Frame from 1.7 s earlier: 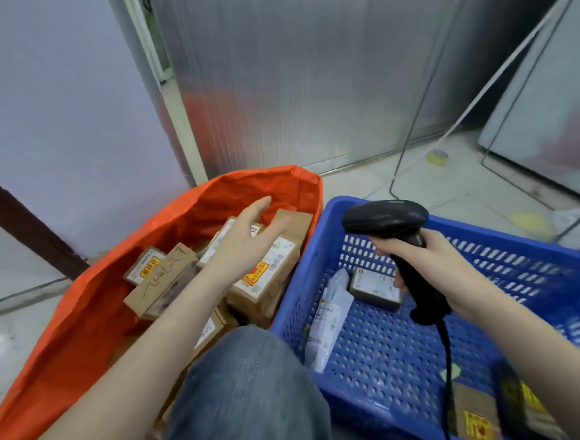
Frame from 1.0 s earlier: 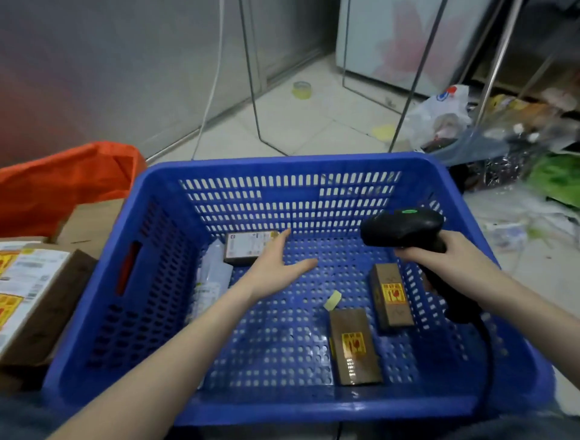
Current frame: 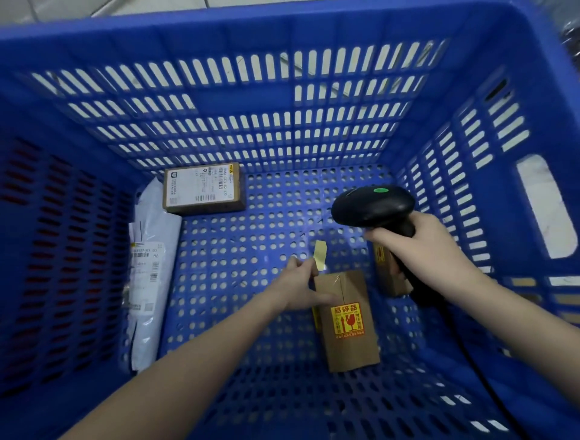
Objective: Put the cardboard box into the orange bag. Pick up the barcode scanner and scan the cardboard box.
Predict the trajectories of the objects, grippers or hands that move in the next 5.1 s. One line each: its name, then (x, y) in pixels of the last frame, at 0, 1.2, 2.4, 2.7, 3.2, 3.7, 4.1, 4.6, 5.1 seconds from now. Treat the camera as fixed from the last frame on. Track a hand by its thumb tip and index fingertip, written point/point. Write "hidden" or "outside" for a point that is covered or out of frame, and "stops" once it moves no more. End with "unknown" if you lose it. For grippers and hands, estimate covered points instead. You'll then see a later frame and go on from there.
cardboard box with fragile stickers: (346, 320) hidden hidden hidden hidden hidden hidden hidden outside

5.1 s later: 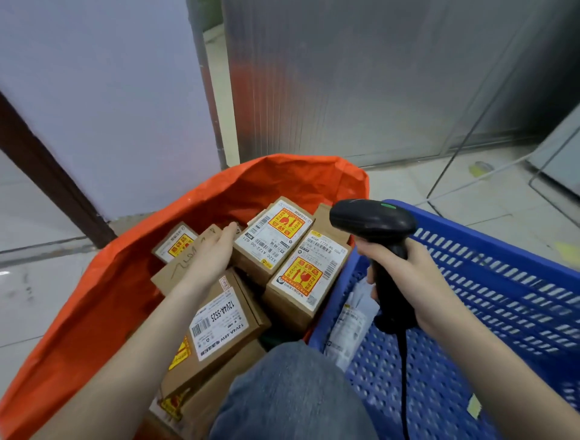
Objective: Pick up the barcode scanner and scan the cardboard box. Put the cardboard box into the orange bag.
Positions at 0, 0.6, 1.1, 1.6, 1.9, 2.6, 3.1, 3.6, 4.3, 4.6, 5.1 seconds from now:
black barcode scanner: (384, 249) outside outside outside outside outside outside outside outside outside outside
cardboard box with fragile stickers: outside outside outside outside outside outside outside (577, 265) (566, 286) (559, 282) (553, 272)
left hand: (235, 219)/(248, 232) (527, 247)/(505, 224) outside/(577, 353) outside/(560, 405) outside/(550, 391) outside/(570, 281) (551, 273)/(533, 270) (568, 288)/(508, 232) (570, 268)/(513, 243) (565, 261)/(505, 241) (545, 252)/(499, 230)
right hand: (355, 241)/(362, 256) outside outside outside outside outside outside outside outside outside outside

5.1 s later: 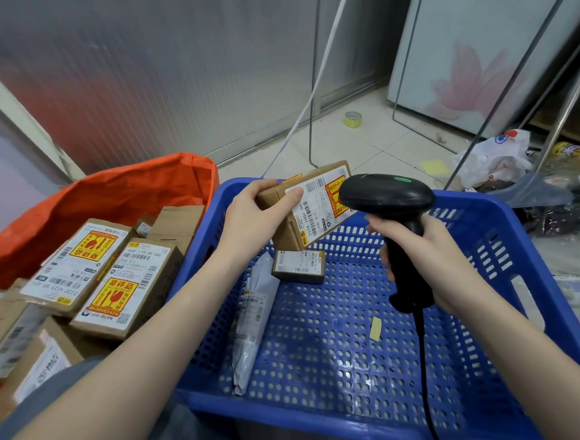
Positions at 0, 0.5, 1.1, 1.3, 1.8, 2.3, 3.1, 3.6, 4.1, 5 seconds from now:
black barcode scanner: (399, 227) (227, 222) outside (16, 305) (189, 242) (362, 228) (356, 277) (374, 240) (434, 213) (425, 220)
cardboard box with fragile stickers: (308, 205) (39, 239) outside outside outside hidden hidden hidden hidden hidden
cardboard box with white label: (299, 266) (299, 266) (299, 266) (299, 266) (299, 266) (299, 266) (304, 266) (325, 235) (356, 211) (315, 178)
left hand: (300, 189)/(282, 180) (44, 167)/(58, 160) outside outside (109, 231)/(110, 191) (301, 225)/(295, 202) (300, 281)/(299, 248) (328, 254)/(315, 216) (380, 193)/(346, 171) (297, 151)/(285, 157)
right hand: (368, 215)/(369, 226) (189, 219)/(206, 230) outside outside (148, 247)/(171, 256) (340, 222)/(348, 237) (343, 274)/(348, 283) (356, 235)/(362, 244) (408, 193)/(409, 185) (394, 206)/(399, 227)

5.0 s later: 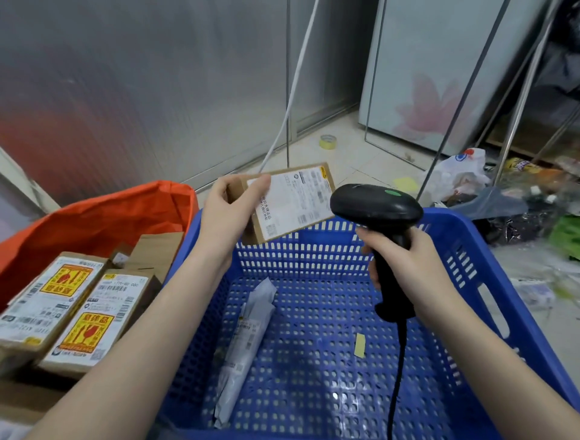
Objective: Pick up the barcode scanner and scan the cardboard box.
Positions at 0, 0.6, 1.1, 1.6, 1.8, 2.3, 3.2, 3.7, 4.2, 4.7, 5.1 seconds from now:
black barcode scanner: (386, 238) (379, 248) (378, 249) (387, 247) (385, 249) (376, 252) (397, 245) (397, 233) (398, 229) (391, 240) (396, 235)
cardboard box with white label: (285, 202) (287, 200) (285, 199) (276, 198) (281, 197) (296, 199) (282, 201) (326, 186) (323, 210) (318, 207) (308, 206)
left hand: (267, 178)/(256, 184) (264, 172)/(251, 180) (260, 171)/(249, 177) (256, 171)/(242, 175) (258, 170)/(245, 177) (269, 174)/(259, 178) (260, 175)/(248, 183) (293, 199)/(276, 190) (324, 229)/(299, 207) (325, 229)/(294, 205) (317, 225)/(286, 203)
right hand: (357, 226)/(364, 245) (348, 242)/(357, 258) (345, 245)/(357, 260) (353, 243)/(367, 258) (352, 245)/(366, 258) (345, 247)/(358, 260) (365, 240)/(378, 257) (365, 223)/(364, 217) (366, 224)/(367, 228) (357, 237)/(353, 242) (363, 232)/(362, 246)

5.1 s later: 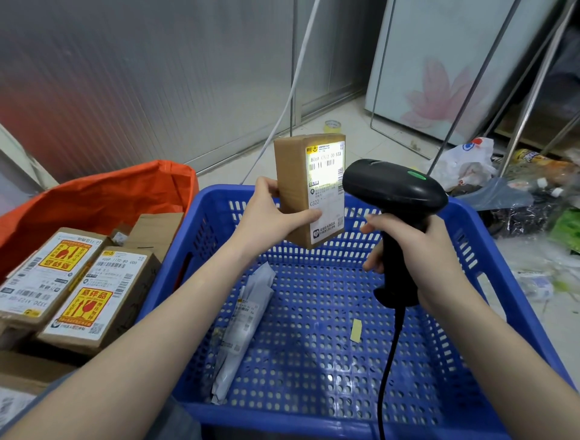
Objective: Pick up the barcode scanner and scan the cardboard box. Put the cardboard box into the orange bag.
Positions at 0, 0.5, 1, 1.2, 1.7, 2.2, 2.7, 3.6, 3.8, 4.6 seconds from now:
black barcode scanner: (399, 218) (401, 217) (401, 216) (392, 217) (301, 206) (173, 203) (187, 212) (300, 262) (306, 273) (320, 253)
cardboard box with white label: (310, 190) (304, 196) (307, 194) (305, 187) (237, 179) (75, 176) (138, 219) stops
long white plastic package: (242, 328) (242, 328) (242, 328) (242, 328) (242, 328) (242, 328) (242, 328) (242, 328) (244, 326) (263, 295)
left hand: (318, 207)/(288, 184) (314, 210)/(282, 190) (314, 209)/(285, 188) (311, 201)/(282, 179) (189, 166)/(170, 146) (13, 181)/outside (87, 185)/(78, 165) (254, 273)/(247, 249) (266, 291)/(255, 265) (281, 269)/(276, 264)
right hand: (365, 214)/(363, 228) (368, 215)/(368, 230) (369, 211)/(366, 222) (364, 209)/(357, 211) (272, 203)/(270, 203) (147, 203)/(152, 205) (166, 211)/(171, 214) (288, 260)/(293, 267) (295, 272)/(299, 278) (308, 252)/(312, 257)

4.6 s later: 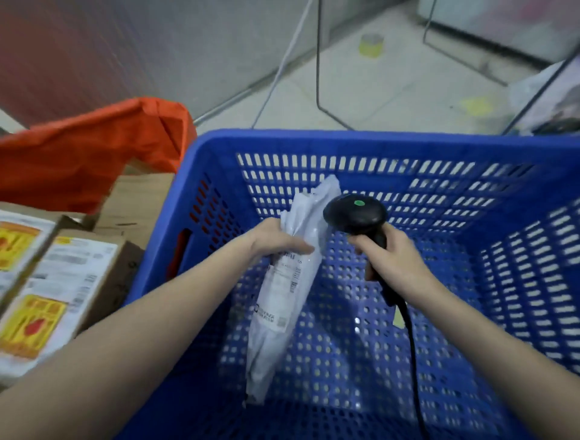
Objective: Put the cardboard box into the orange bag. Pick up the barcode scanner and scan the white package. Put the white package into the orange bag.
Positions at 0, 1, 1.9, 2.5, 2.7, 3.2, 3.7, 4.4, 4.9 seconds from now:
black barcode scanner: (368, 236) (543, 202) (515, 225) (522, 219) (504, 213) (245, 197) outside outside (576, 254)
long white plastic package: (286, 281) (383, 232) (361, 122) (335, 114) (329, 109) outside outside outside outside
left hand: (310, 252)/(303, 242) (379, 203)/(387, 184) (361, 173)/(364, 147) (335, 165)/(340, 135) (328, 160)/(320, 124) outside outside outside (356, 283)/(278, 71)
right hand: (350, 234)/(357, 242) (457, 213)/(478, 205) (425, 215)/(441, 258) (434, 211)/(442, 243) (429, 202)/(416, 213) (166, 198)/(193, 187) outside outside (485, 253)/(445, 203)

